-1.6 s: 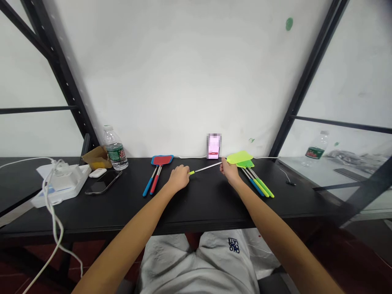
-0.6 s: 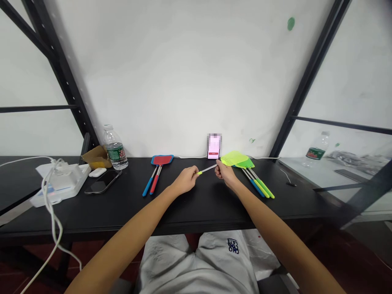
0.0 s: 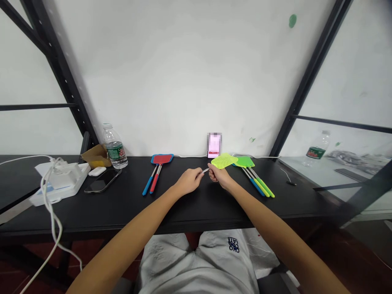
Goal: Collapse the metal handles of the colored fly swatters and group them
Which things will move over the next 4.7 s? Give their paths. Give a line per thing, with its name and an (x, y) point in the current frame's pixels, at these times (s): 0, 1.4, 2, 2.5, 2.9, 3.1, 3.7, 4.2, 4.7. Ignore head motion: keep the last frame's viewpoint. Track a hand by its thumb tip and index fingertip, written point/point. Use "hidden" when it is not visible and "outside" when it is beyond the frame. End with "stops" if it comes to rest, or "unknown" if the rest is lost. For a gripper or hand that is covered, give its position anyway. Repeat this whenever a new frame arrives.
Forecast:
neon yellow fly swatter: (216, 164) (228, 158) (226, 157) (226, 158) (223, 160) (218, 162) (197, 149) (169, 152) (164, 159)
left hand: (203, 174)/(201, 179) (201, 173)/(198, 179) (201, 173)/(199, 179) (202, 174)/(199, 179) (202, 174)/(200, 179) (203, 174)/(200, 180) (191, 162)/(192, 166) (169, 161)/(166, 163) (164, 168)/(160, 166)
right hand: (207, 164)/(213, 172) (219, 157)/(224, 164) (226, 152)/(221, 164) (224, 154)/(219, 163) (219, 157)/(215, 167) (213, 159)/(210, 171) (209, 162)/(211, 169) (240, 166)/(249, 164) (245, 168)/(250, 165)

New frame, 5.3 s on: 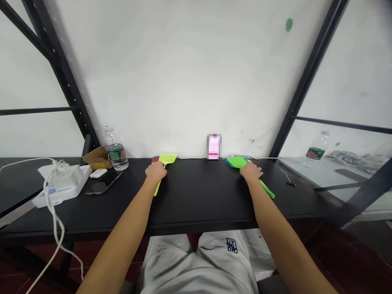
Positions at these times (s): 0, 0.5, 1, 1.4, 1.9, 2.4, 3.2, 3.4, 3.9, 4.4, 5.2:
green fly swatter: (241, 164) (239, 162) (221, 160) (206, 167) (213, 159) (218, 160) (225, 161) (226, 160) (229, 159) (229, 157) (235, 156)
green handle grip: (268, 191) (269, 188) hidden hidden hidden hidden (198, 175) (200, 174) (203, 173) (205, 172) (188, 173)
left hand: (164, 172)/(161, 168) (164, 172)/(161, 168) (165, 172)/(161, 168) (169, 169)/(164, 167) (185, 171)/(182, 173) (187, 173)/(183, 175) (196, 180)/(194, 180) (197, 179)/(195, 180) (199, 177)/(195, 180) (202, 177)/(198, 183) (187, 175)/(182, 176)
right hand: (245, 170)/(247, 167) (245, 166)/(244, 164) (228, 164)/(223, 161) (212, 167)/(207, 165) (214, 161)/(215, 161) unknown

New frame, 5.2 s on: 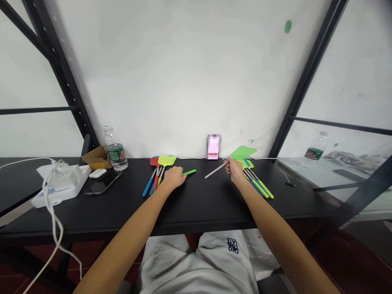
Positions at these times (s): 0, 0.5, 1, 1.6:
green fly swatter: (236, 156) (220, 160) (207, 167) (204, 171)
green handle grip: (189, 173) (186, 170) (183, 167) (183, 167)
left hand: (188, 175)/(182, 176) (203, 173)/(198, 176) (200, 176)/(198, 180) (198, 177)/(197, 183)
right hand: (228, 157)/(227, 162) (217, 160)/(213, 168) (213, 162)/(212, 170) (217, 168)/(215, 168)

